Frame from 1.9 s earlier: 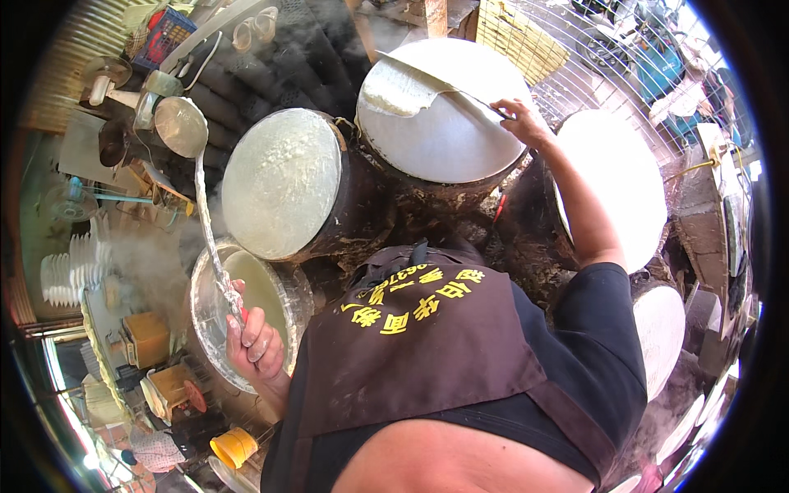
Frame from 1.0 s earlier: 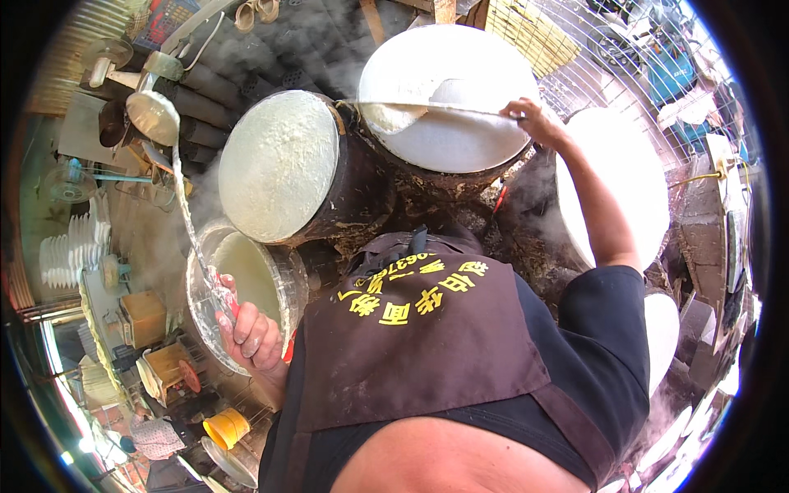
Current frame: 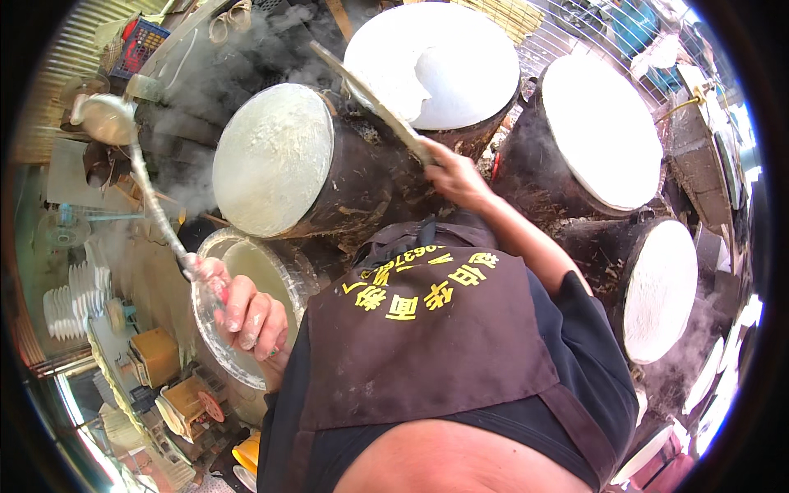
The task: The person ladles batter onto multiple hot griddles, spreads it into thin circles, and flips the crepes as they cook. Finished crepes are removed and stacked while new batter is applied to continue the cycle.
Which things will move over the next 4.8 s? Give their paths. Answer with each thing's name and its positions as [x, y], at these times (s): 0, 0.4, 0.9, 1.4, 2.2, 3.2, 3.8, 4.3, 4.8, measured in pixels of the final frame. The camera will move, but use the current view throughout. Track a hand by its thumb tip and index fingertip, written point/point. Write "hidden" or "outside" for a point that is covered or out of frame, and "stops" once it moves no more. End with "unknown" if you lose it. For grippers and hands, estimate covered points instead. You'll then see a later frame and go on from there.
long-handled metal ladle: [148, 191] [220, 440] [206, 467] [258, 487] [113, 206] [218, 179] [255, 167] [243, 170] [250, 179]
flat wooden spreader stick: [376, 105] [442, 122] [424, 139] [465, 127] [487, 81] [490, 58] [478, 92] [462, 102] [485, 85]
left hand: [205, 298]/[204, 277] [155, 467]/[137, 453] outside unknown
right hand: [428, 169]/[422, 139] [472, 193]/[472, 168] [465, 198]/[462, 176] [506, 192]/[505, 170] [516, 123]/[513, 109] [512, 111]/[511, 86] [506, 150]/[496, 114] [504, 171]/[494, 137] [508, 140]/[498, 112]

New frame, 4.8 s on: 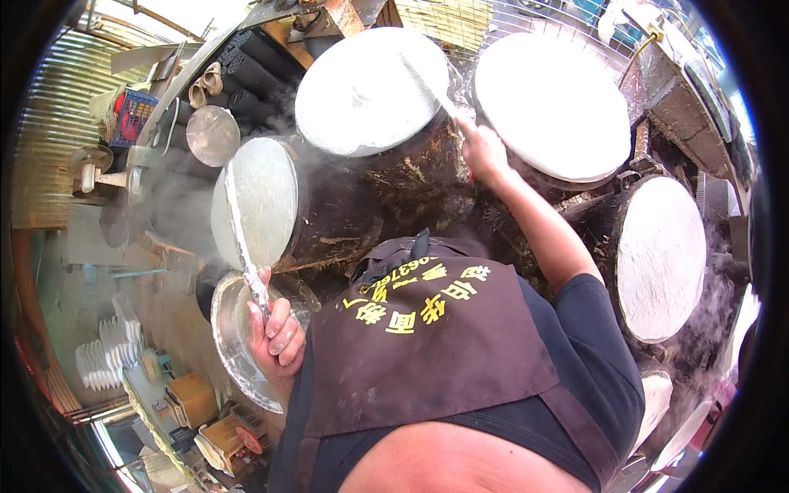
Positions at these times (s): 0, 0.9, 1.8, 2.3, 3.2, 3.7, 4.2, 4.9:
long-handled metal ladle: [235, 216] [303, 163] [336, 156] [302, 186] [329, 183] [448, 196] [487, 231] [572, 307]
flat wooden spreader stick: [438, 96] [448, 134] [426, 172] [447, 67] [489, 64] [339, 205] [398, 271] [475, 353]
large round cooked crepe: [653, 403] [653, 403] [653, 403] [653, 403] [653, 403] [653, 403] [653, 403] [631, 406]
left hand: [249, 305]/[265, 270] [296, 212]/[311, 197] [319, 170]/[321, 173] [276, 258]/[300, 234] [290, 248]/[316, 230] [387, 210]/[403, 224] [408, 256]/[437, 249] [495, 348]/[514, 321]
right hand: [471, 142]/[457, 118] [489, 183]/[478, 160] [447, 230]/[448, 203] [471, 107]/[467, 90] [485, 110]/[489, 94] [390, 266]/[393, 239] [615, 396]/[628, 399] [642, 443]/[641, 441]

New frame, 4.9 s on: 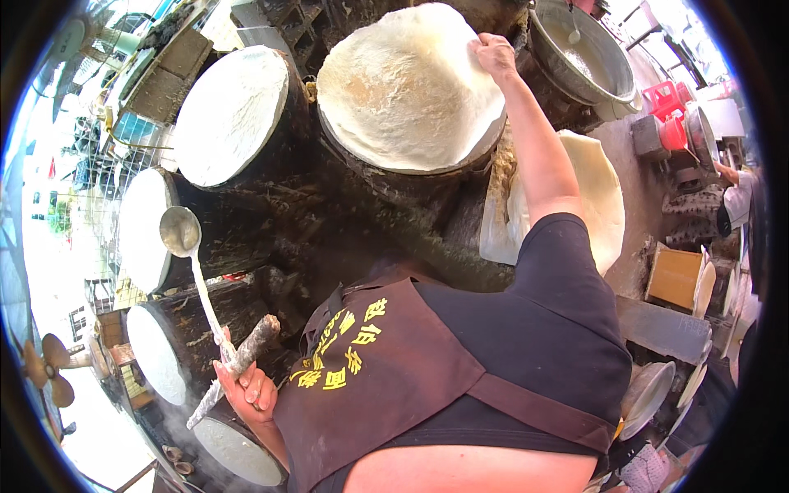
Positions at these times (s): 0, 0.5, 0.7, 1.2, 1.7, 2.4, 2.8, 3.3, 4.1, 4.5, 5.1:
long-handled metal ladle: [203, 293] [202, 310] [225, 310] [242, 308] [237, 302] [247, 475] [336, 446] [346, 456] [335, 464] [344, 465] outside
flat wooden spreader stick: [234, 367] [237, 386] [246, 384] [259, 388] [252, 393] [182, 395] [228, 420] [272, 440] [292, 453] [287, 451] [254, 449]
large round cooked crepe: [411, 89] [468, 95] [612, 134] [594, 244] [539, 380] stops
left hand: [211, 363]/[221, 334] [215, 383]/[222, 349] [225, 381]/[236, 349] [236, 385]/[251, 351] [243, 378]/[254, 348] [282, 478]/[272, 475] [366, 453]/[353, 454] [374, 469]/[362, 463] [355, 478]/[343, 469] [364, 477]/[363, 470] outside
right hand: [468, 41]/[472, 43] [567, 46]/[562, 49] [688, 100]/[684, 99] [566, 255]/[566, 251] [452, 221]/[447, 191] [245, 389]/[221, 379] [262, 411]/[244, 407] [279, 427]/[267, 427] [277, 447]/[284, 441] [272, 446]/[281, 443] [262, 434]/[252, 428]

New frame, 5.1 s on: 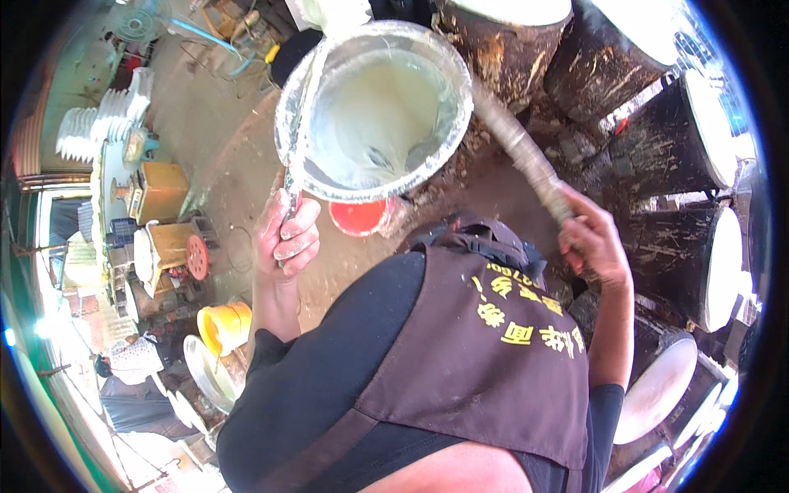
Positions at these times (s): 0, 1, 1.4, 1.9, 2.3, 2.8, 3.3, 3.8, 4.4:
long-handled metal ladle: [306, 105] [606, 137] [686, 373] [657, 428] [708, 416] hidden hidden hidden hidden
flat wooden spreader stick: [520, 150] [641, 211] [632, 399] [614, 455] [624, 437] [635, 442] [645, 434] [650, 438] [643, 448]
left hand: [278, 193]/[296, 158] [524, 129]/[555, 124] [685, 323]/[685, 341] [643, 410]/[648, 408] [707, 369]/[715, 385] unknown
right hand: [564, 225]/[558, 190] [581, 294]/[606, 276] [539, 425]/[567, 432] [559, 445]/[578, 456] [574, 412]/[589, 428] [601, 425]/[613, 435] [623, 409]/[627, 423] [627, 426]/[631, 435] [620, 435]/[628, 443]

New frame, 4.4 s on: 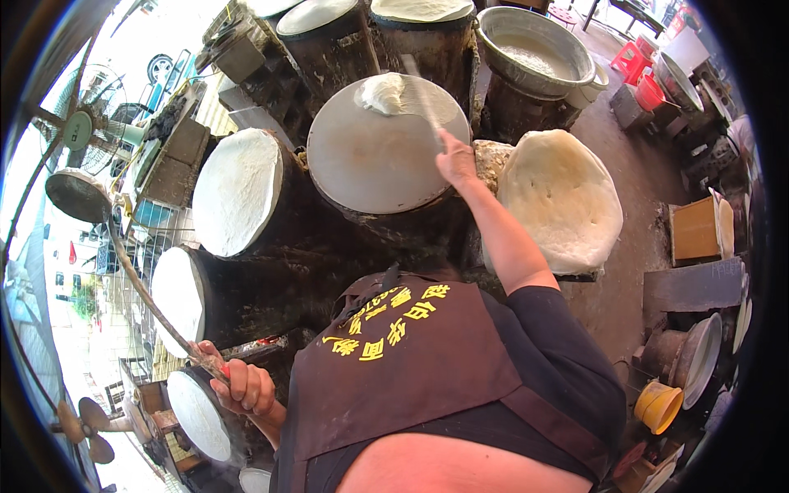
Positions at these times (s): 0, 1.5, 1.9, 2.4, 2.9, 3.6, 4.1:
long-handled metal ladle: [133, 274] [175, 314] [177, 315] [182, 302] [191, 300] [206, 294] [228, 282]
flat wooden spreader stick: [425, 105] [373, 117] [370, 131] [383, 115] [365, 111] [392, 142] [448, 147]
left hand: [211, 383]/[202, 336] [262, 407]/[247, 362] [276, 416]/[258, 368] [286, 415]/[268, 366] [295, 414]/[280, 362] [300, 407]/[285, 354] [276, 378]/[275, 331]
right hand: [443, 151]/[438, 129] [440, 139]/[419, 122] [438, 137]/[424, 128] [439, 119]/[424, 114] [431, 109]/[418, 102] [455, 115]/[445, 112] [496, 181]/[485, 166]

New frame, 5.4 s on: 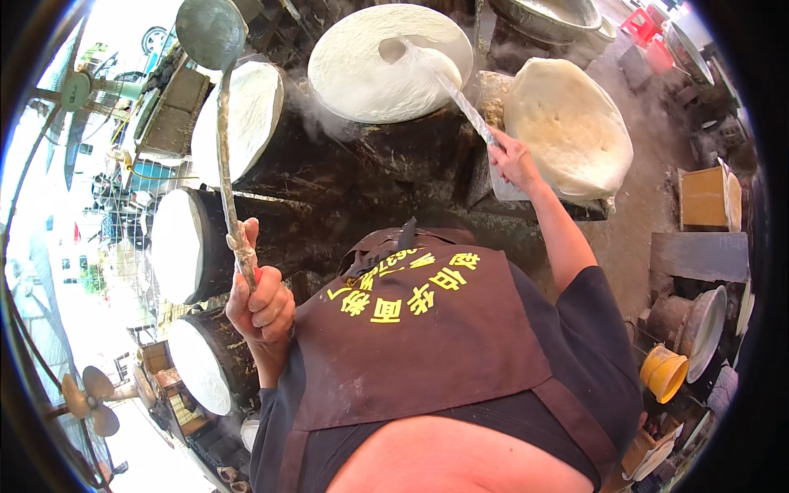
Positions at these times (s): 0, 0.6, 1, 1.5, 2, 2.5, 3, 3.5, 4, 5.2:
long-handled metal ladle: [223, 154] [251, 108] [273, 81] [303, 81] [323, 102] [341, 121] [358, 72] [342, 104] [280, 183] [240, 247]
flat wooden spreader stick: [454, 95] [454, 68] [428, 33] [443, 67] [422, 70] [419, 61] [450, 104] [437, 102] [419, 132] [254, 316]
left hand: [232, 275]/[247, 223] [253, 250]/[273, 193] [262, 211]/[291, 159] [283, 199]/[306, 158] [296, 205]/[323, 176] [322, 173]/[343, 158] [370, 105]/[365, 95] [318, 138]/[356, 121] [271, 246]/[278, 217] [246, 306]/[251, 284]
right hand: [492, 149]/[486, 126] [495, 116]/[487, 94] [476, 72]/[466, 55] [452, 110]/[452, 84] [434, 105]/[430, 98] [480, 99]/[462, 76] [454, 152]/[457, 125] [450, 146]/[451, 114] [448, 163]/[433, 137] [291, 115]/[272, 118]

